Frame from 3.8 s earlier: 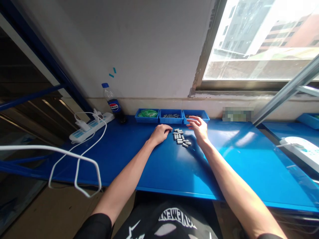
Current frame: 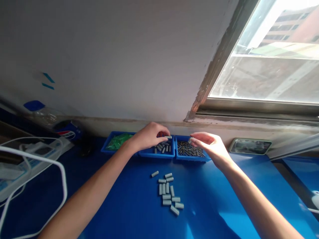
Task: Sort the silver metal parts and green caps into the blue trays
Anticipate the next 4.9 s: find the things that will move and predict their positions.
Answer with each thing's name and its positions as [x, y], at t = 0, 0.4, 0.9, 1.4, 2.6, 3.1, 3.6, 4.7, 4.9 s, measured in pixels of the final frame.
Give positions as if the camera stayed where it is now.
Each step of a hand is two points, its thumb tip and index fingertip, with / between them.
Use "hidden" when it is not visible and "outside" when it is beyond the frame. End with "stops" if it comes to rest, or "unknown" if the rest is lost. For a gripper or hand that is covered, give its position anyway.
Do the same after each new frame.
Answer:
left hand: [169, 140]/[171, 139] [152, 142]/[157, 142] [152, 178]/[151, 176] [154, 181]/[152, 178] [159, 196]/[168, 193] [157, 183]/[161, 177] [161, 189]/[160, 176] [157, 185]/[163, 181] [157, 185]/[162, 183]
right hand: [191, 140]/[190, 137] [166, 145]/[165, 143] [166, 161]/[167, 156] [170, 185]/[168, 176] [167, 194]/[168, 171] [169, 187]/[168, 173] [161, 199]/[161, 185] [172, 186]/[171, 173] [172, 185]/[171, 172]

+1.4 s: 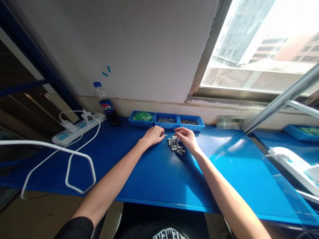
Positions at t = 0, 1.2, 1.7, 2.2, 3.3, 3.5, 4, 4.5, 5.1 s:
silver metal cylinder: [169, 143] [169, 143] [169, 143] [169, 143] [169, 143] [169, 143] [169, 143] [169, 141] [170, 133]
left hand: [165, 137]/[163, 136] [169, 143]/[174, 142] [167, 137]/[169, 133] [171, 135]/[169, 131] [167, 139]/[171, 138] [167, 138]/[170, 138] [170, 130]/[174, 130] [169, 143]/[173, 141] [171, 135]/[169, 132]
right hand: [176, 133]/[174, 131] [175, 130]/[175, 124] [176, 132]/[174, 128] [172, 135]/[171, 134] [178, 131]/[177, 128] [178, 131]/[176, 129] [179, 131]/[177, 129] [177, 132]/[176, 130] [175, 134]/[174, 132]

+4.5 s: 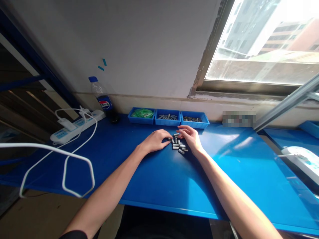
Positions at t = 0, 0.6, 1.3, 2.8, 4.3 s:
silver metal cylinder: [170, 139] [172, 130] hidden hidden hidden
left hand: [170, 142]/[175, 139] [173, 133]/[171, 129] [171, 129]/[175, 125] [175, 134]/[173, 133] [171, 135]/[175, 135]

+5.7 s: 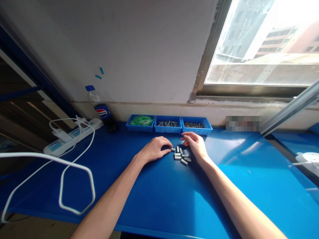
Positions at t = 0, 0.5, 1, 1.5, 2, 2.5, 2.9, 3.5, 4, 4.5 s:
silver metal cylinder: [173, 149] [174, 141] [171, 131] hidden hidden hidden hidden hidden hidden hidden
silver metal cylinder: [184, 162] [184, 162] [184, 162] [184, 162] [184, 162] [183, 155] [176, 144] [165, 130] hidden hidden
left hand: [171, 150]/[175, 149] [174, 142]/[174, 140] [173, 135]/[171, 132] [184, 159]/[188, 150] [183, 157]/[187, 155] [174, 153]/[176, 145] [177, 145]/[177, 138] [169, 130]/[167, 126] [172, 141]/[175, 141] [175, 142]/[177, 139]
right hand: [184, 136]/[181, 135] [184, 136]/[181, 135] [184, 136]/[181, 135] [186, 135]/[183, 134] [190, 132]/[188, 132] [188, 158]/[184, 153] [181, 145]/[181, 142] [182, 146]/[178, 143] [184, 147]/[180, 147] [182, 143]/[185, 140]

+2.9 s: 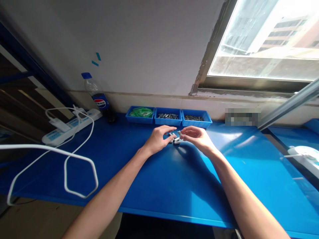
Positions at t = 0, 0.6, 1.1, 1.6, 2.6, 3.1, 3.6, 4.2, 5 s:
silver metal cylinder: [179, 133] [168, 119] hidden hidden hidden hidden hidden hidden hidden
left hand: [177, 137]/[177, 130] [170, 122]/[168, 118] [172, 133]/[175, 133] [175, 134]/[177, 131] [172, 126]/[172, 123] [176, 134]/[176, 131] [176, 132]/[175, 129] [173, 129]/[173, 128] [173, 130]/[174, 129]
right hand: [181, 136]/[181, 134] [182, 138]/[178, 135] [183, 139]/[180, 139] [182, 134]/[185, 132] [177, 143]/[178, 140] [181, 135]/[181, 132] [180, 136]/[178, 130] [180, 138]/[177, 136] [181, 132]/[181, 131]

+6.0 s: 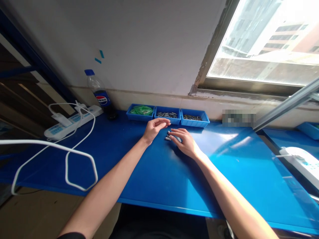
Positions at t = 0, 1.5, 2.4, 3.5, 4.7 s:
left hand: [168, 123]/[169, 121] [175, 131]/[174, 130] [166, 121]/[166, 113] [171, 129]/[172, 125] [165, 118]/[164, 113]
right hand: [171, 137]/[168, 133] [179, 130]/[180, 127] [169, 141]/[166, 138] [180, 127]/[180, 127] [169, 141]/[166, 137]

